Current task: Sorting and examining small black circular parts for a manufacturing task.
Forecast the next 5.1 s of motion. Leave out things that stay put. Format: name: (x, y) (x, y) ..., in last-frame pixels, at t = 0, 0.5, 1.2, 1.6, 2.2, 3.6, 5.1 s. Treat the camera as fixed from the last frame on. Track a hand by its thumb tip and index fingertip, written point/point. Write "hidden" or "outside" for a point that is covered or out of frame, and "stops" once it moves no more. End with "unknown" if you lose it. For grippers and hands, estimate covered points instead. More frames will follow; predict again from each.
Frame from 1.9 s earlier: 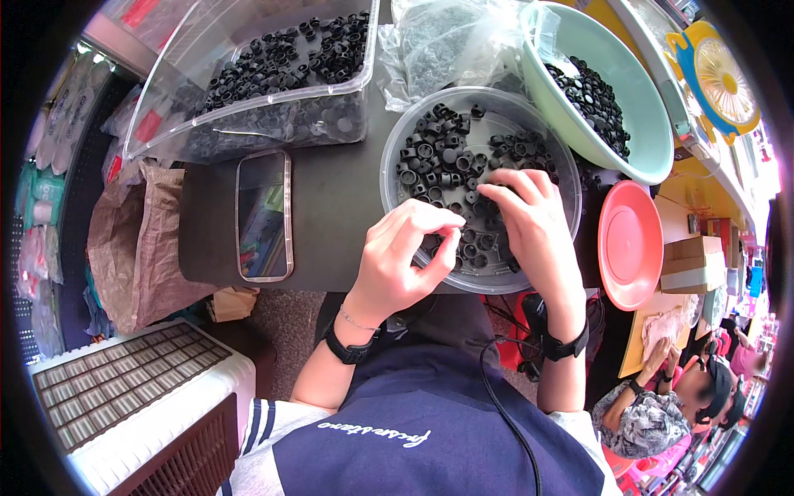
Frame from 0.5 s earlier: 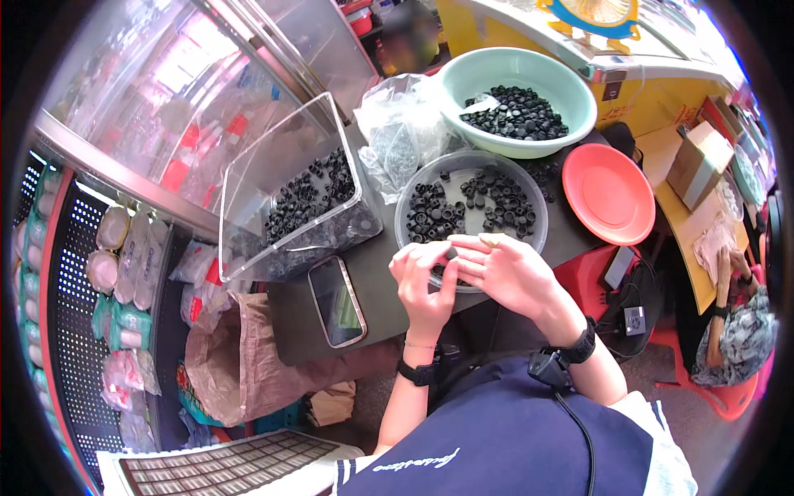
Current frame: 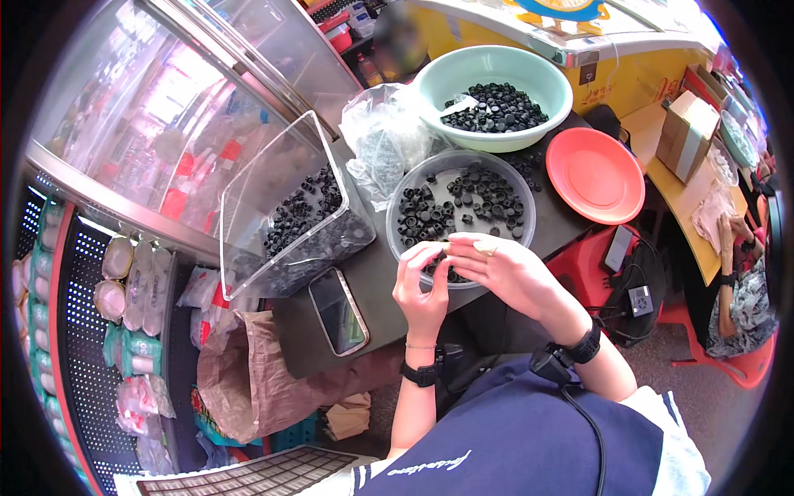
small black round cap: (442, 255) (448, 258) (454, 259) (459, 257) (465, 258) hidden hidden
left hand: (446, 256)/(435, 248) (448, 265)/(439, 257) (454, 267)/(447, 256) (459, 267)/(451, 256) (465, 267)/(455, 253) (450, 265)/(438, 250) (445, 261)/(427, 251)
right hand: (486, 241)/(452, 238) (470, 268)/(455, 252) (460, 267)/(457, 249) (467, 238)/(443, 239) (466, 219)/(431, 232) (517, 172)/(512, 172) (486, 226)/(480, 218)

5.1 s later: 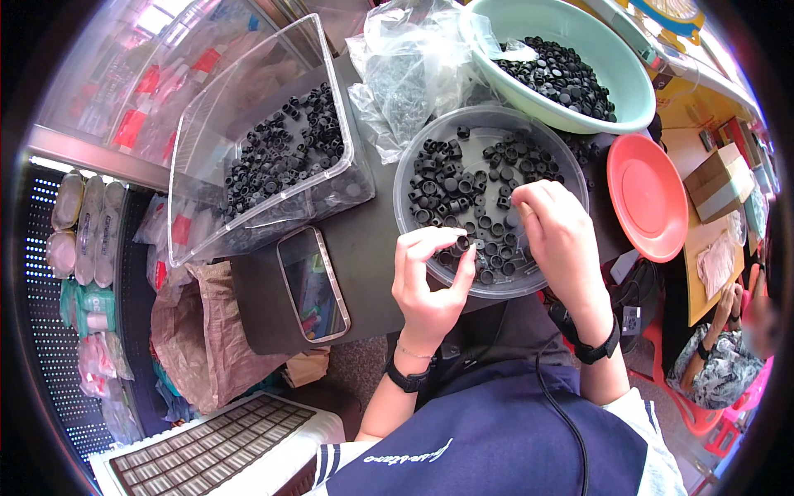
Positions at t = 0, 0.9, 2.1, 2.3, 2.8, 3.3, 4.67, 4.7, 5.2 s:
small black round cap: (463, 243) (450, 223) (477, 240) (479, 239) (478, 248) (474, 252) (474, 253) (474, 253) (488, 262)
left hand: (463, 248)/(446, 236) (454, 234)/(440, 212) (474, 249)/(473, 231) (480, 249)/(471, 234) (483, 254)/(469, 241) (481, 257)/(467, 244) (476, 257)/(459, 244) (476, 258)/(459, 245) (486, 265)/(471, 255)
right hand: (523, 216)/(519, 205) (487, 257)/(470, 243) (489, 244)/(485, 222) (494, 238)/(486, 219) (493, 243)/(490, 227) (485, 253)/(483, 239) (485, 269)/(482, 251) (484, 269)/(483, 251) (494, 266)/(495, 250)

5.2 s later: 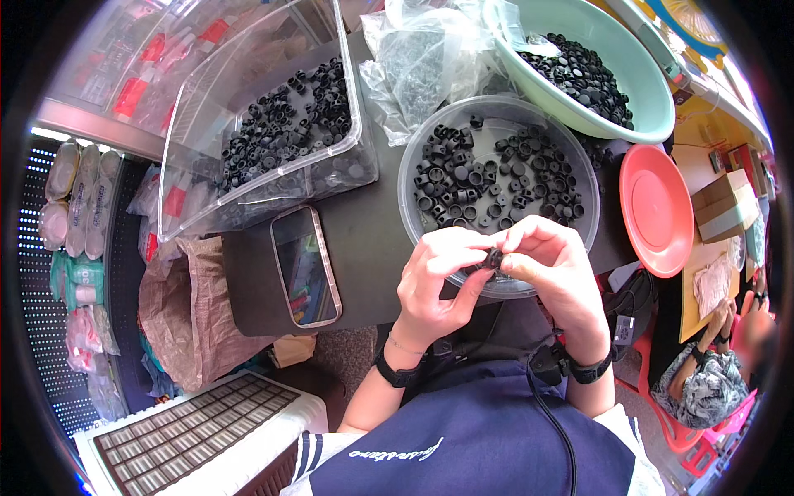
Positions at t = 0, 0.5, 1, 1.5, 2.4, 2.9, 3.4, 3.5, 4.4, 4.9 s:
small black round cap: (493, 259) (499, 262) (488, 257) (639, 90) hidden hidden hidden hidden hidden hidden
left hand: (490, 262)/(477, 251) (491, 266)/(475, 246) (491, 269)/(459, 242) (456, 238)/(449, 224) (454, 234)/(451, 222) (456, 234)/(454, 223) (457, 233)/(455, 221) (458, 234)/(456, 222) (461, 235)/(460, 221) (464, 235)/(462, 219)
right hand: (499, 265)/(501, 248) (505, 265)/(520, 248) (492, 259)/(518, 256) (639, 109)/(637, 85) (521, 214)/(512, 194) (517, 216)/(497, 205) (522, 216)/(514, 209) (520, 215)/(516, 209) (511, 226)/(503, 213) (496, 231)/(493, 218)

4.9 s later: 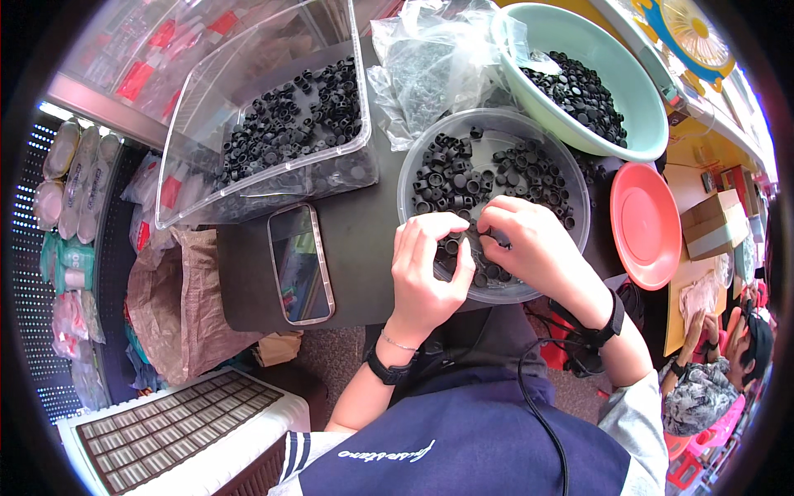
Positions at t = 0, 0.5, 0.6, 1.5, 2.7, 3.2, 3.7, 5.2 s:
small black round cap: (488, 232) (490, 238) (477, 250) (472, 257) (479, 256) (481, 253) (479, 254) (470, 252)
left hand: (459, 241)/(458, 225) (481, 255)/(482, 235) (481, 255)/(477, 236) (475, 254)/(475, 243) (477, 262)/(469, 244) (485, 262)/(469, 242) (485, 261)/(465, 239) (477, 254)/(450, 233)
right hand: (490, 239)/(487, 226) (501, 251)/(505, 235) (521, 258)/(525, 243) (520, 261)/(524, 246) (511, 241)/(506, 226) (497, 251)/(494, 236) (492, 252)/(490, 239) (495, 261)/(497, 244)

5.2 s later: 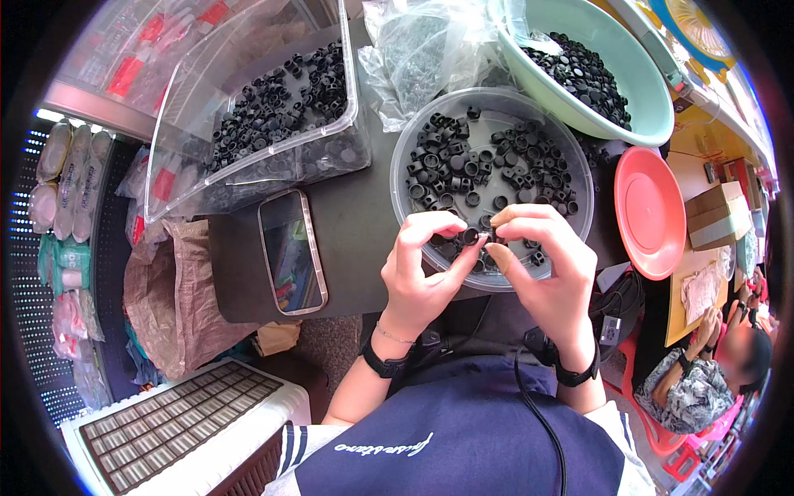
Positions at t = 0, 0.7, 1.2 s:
small black round cap: (468, 237) (476, 245) (482, 248)
left hand: (476, 239)/(447, 217) (479, 248)/(453, 230) (481, 257)/(466, 230)
right hand: (495, 247)/(496, 229) (482, 259)/(488, 235) (492, 259)/(495, 241)

